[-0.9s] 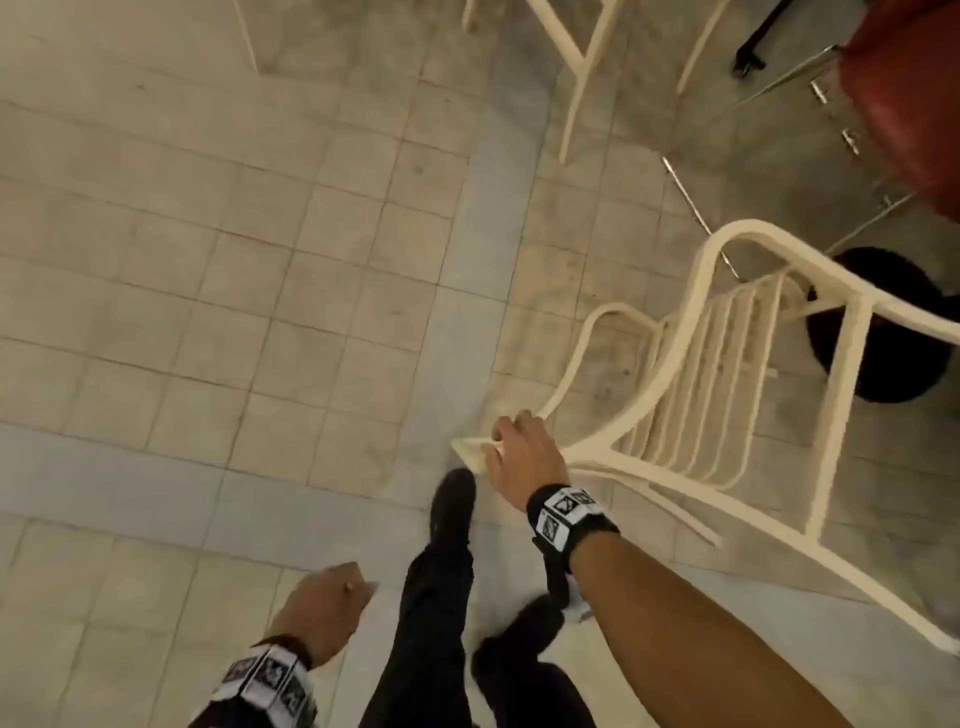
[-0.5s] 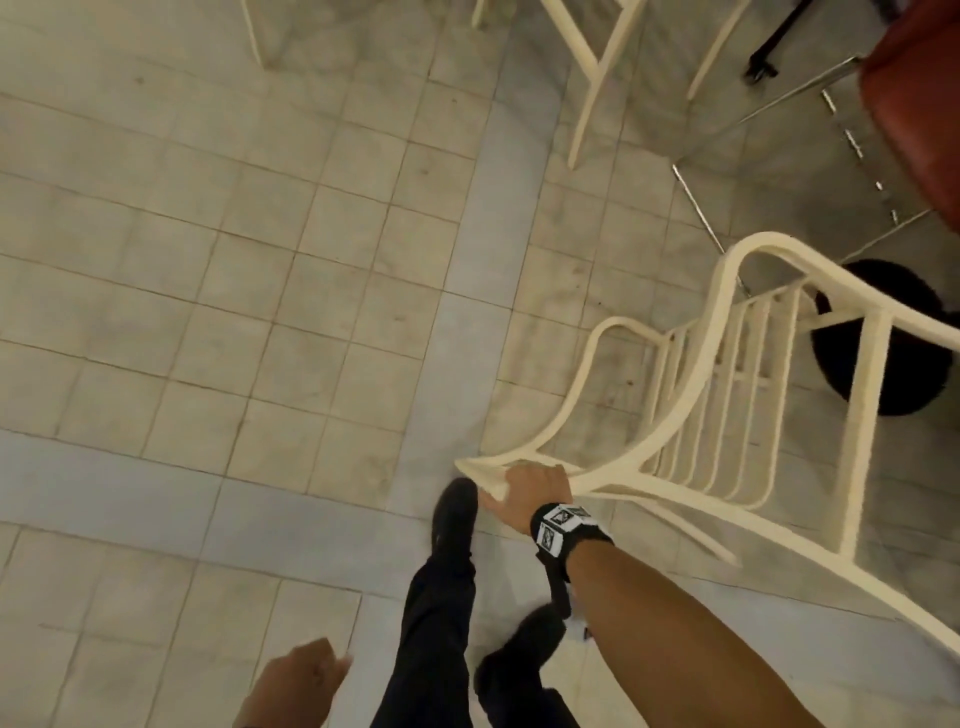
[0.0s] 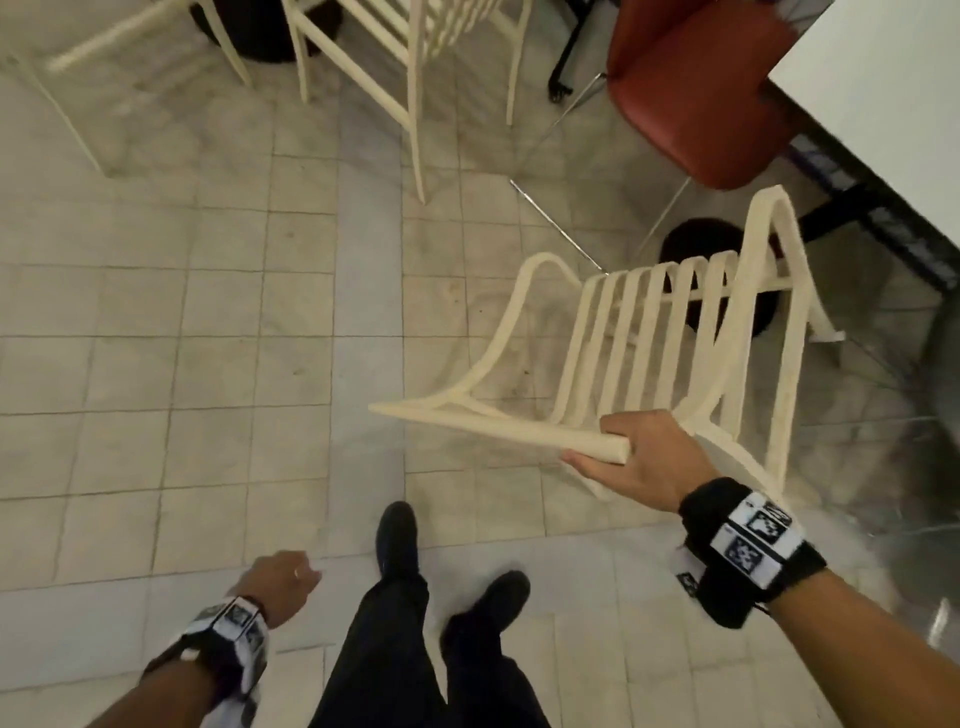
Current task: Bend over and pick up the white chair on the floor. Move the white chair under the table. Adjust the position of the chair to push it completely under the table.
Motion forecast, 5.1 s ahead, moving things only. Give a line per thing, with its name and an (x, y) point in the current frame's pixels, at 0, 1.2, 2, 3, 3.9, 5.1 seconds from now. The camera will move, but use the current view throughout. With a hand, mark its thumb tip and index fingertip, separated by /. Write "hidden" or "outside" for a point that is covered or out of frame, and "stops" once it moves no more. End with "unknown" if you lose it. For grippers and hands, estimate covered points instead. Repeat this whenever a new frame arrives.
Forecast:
white slatted armchair: (645, 360) (911, 553) (883, 552) (888, 367) (947, 288) outside
left hand: (321, 571)/(306, 588) (753, 514)/(721, 474) (699, 468)/(638, 445) (718, 310)/(685, 296) (888, 290)/(801, 291) (907, 319)/(809, 293)
right hand: (567, 459)/(605, 469) outside outside outside/(952, 589) outside outside/(958, 413)

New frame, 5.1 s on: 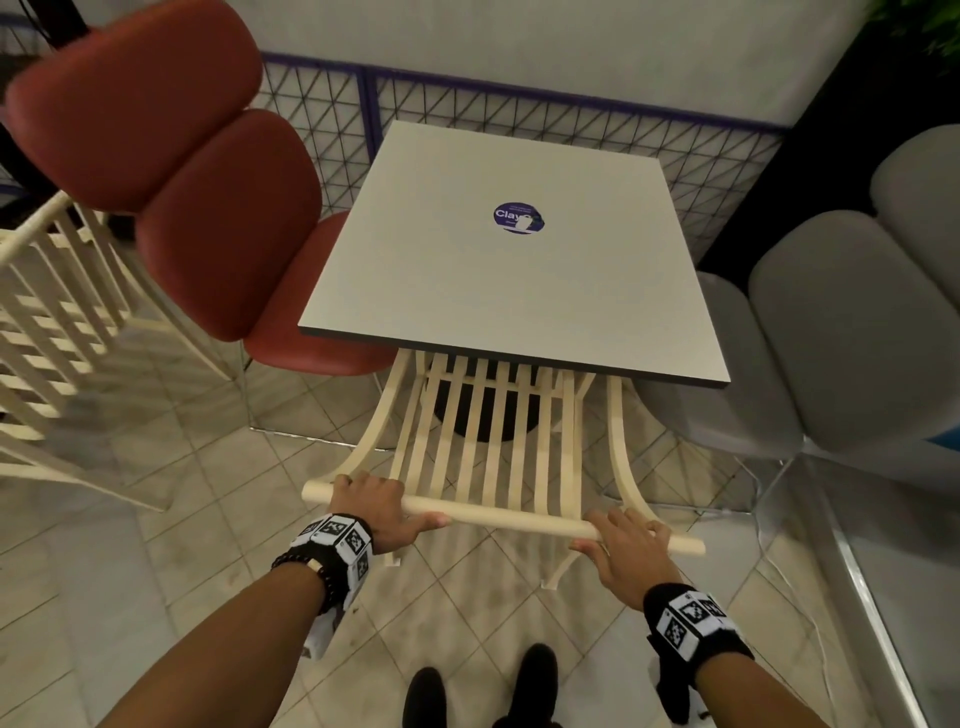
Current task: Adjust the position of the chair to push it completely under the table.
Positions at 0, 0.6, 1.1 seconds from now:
left hand: (449, 518)/(395, 514) (446, 517)/(396, 512) (426, 558)/(405, 499)
right hand: (578, 535)/(581, 530) (575, 529)/(590, 540) (578, 567)/(594, 522)

